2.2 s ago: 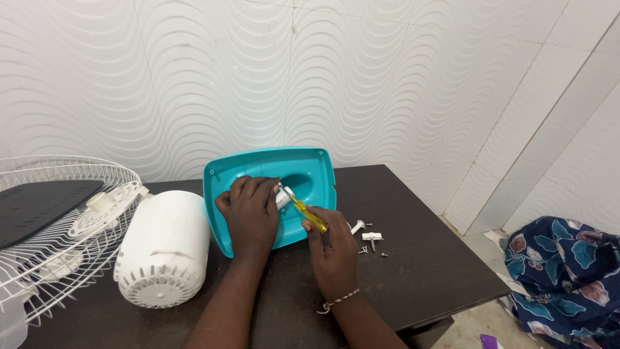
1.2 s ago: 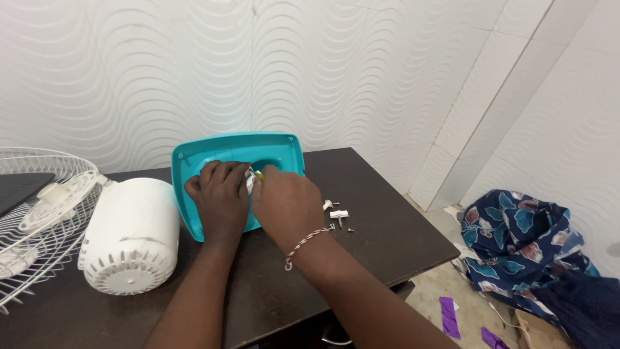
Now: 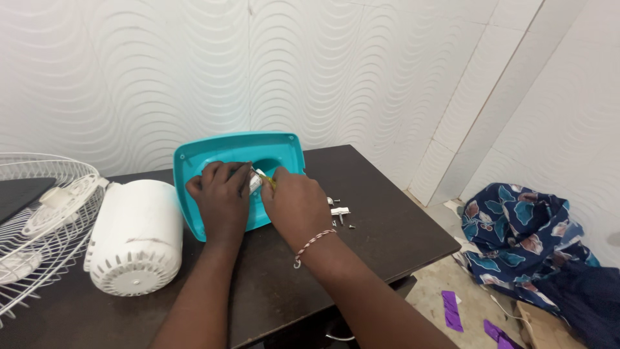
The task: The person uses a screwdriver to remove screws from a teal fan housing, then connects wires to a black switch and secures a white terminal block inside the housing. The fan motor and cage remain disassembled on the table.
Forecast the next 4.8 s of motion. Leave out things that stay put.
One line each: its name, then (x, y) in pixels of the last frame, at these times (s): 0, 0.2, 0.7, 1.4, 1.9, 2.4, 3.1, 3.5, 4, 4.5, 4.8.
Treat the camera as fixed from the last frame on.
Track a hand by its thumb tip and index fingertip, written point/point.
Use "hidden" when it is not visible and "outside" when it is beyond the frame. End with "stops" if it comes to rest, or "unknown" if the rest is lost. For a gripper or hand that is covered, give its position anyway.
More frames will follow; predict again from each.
yellow-handled screwdriver: (270, 182) (266, 181) (274, 181) (266, 176) (264, 174) (261, 171) (260, 171) (260, 172) (261, 176) (258, 172) (264, 177)
right hand: (265, 183)/(279, 189) (267, 183)/(279, 194) (268, 179)/(281, 188) (266, 174)/(275, 180) (267, 175)/(276, 189) (263, 175)/(278, 189) (262, 173)/(275, 187) (264, 177)/(273, 177) (259, 185)/(275, 176) (257, 174)/(268, 182) (260, 177)/(271, 170)

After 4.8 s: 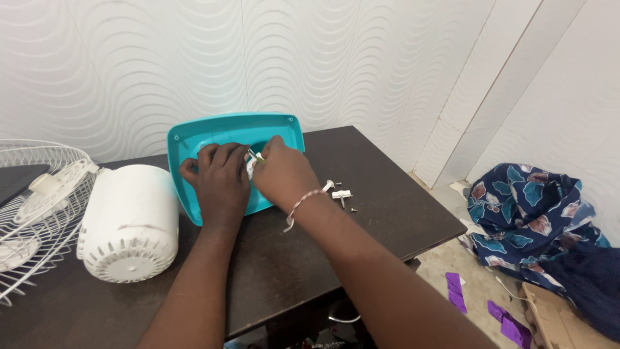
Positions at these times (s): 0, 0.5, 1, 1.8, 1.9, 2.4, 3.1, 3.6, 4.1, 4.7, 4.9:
yellow-handled screwdriver: (262, 160) (253, 156) (254, 154) (251, 155) (251, 155) (249, 155) (245, 158) (257, 165) (333, 156) (347, 174) (347, 174)
left hand: (244, 159)/(246, 148) (243, 160)/(245, 148) (243, 161)/(245, 147) (245, 160)/(245, 149) (247, 162)/(245, 150) (244, 161)/(244, 148) (240, 161)/(243, 149) (241, 165)/(241, 150) (235, 163)/(236, 148) (189, 162)/(158, 136) (191, 169)/(161, 140)
right hand: (258, 160)/(269, 153) (260, 155)/(266, 153) (258, 151)/(267, 159) (248, 158)/(258, 156) (249, 159)/(259, 156) (254, 155)/(267, 153) (256, 154)/(264, 156) (255, 169)/(268, 161) (339, 169)/(342, 157) (354, 179)/(353, 170) (355, 180)/(355, 172)

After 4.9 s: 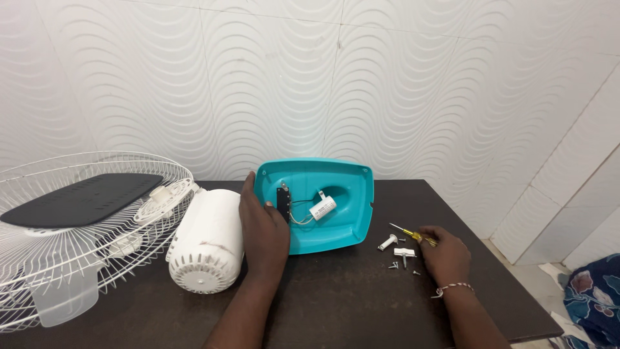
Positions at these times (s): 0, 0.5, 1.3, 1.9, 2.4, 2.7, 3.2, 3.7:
teal fan base housing: (315, 206) (333, 206) (358, 202) (360, 200) (362, 195) (360, 189) (367, 180) (373, 184)
grey and black fan motor: hidden (276, 193) (276, 193) (281, 193) (289, 188) stops
left hand: (268, 204)/(251, 175) (290, 207)/(280, 187) (336, 237)/(332, 195) (302, 215)/(302, 196) (308, 208)/(271, 179) (310, 211)/(265, 179) (315, 214)/(266, 181) (310, 207)/(263, 182)
right hand: (421, 239)/(423, 231) (422, 235)/(424, 229) (424, 228)/(429, 222) (419, 227)/(425, 221) (342, 226)/(379, 197) (332, 220)/(369, 179) (348, 217)/(375, 183) (353, 215)/(383, 185)

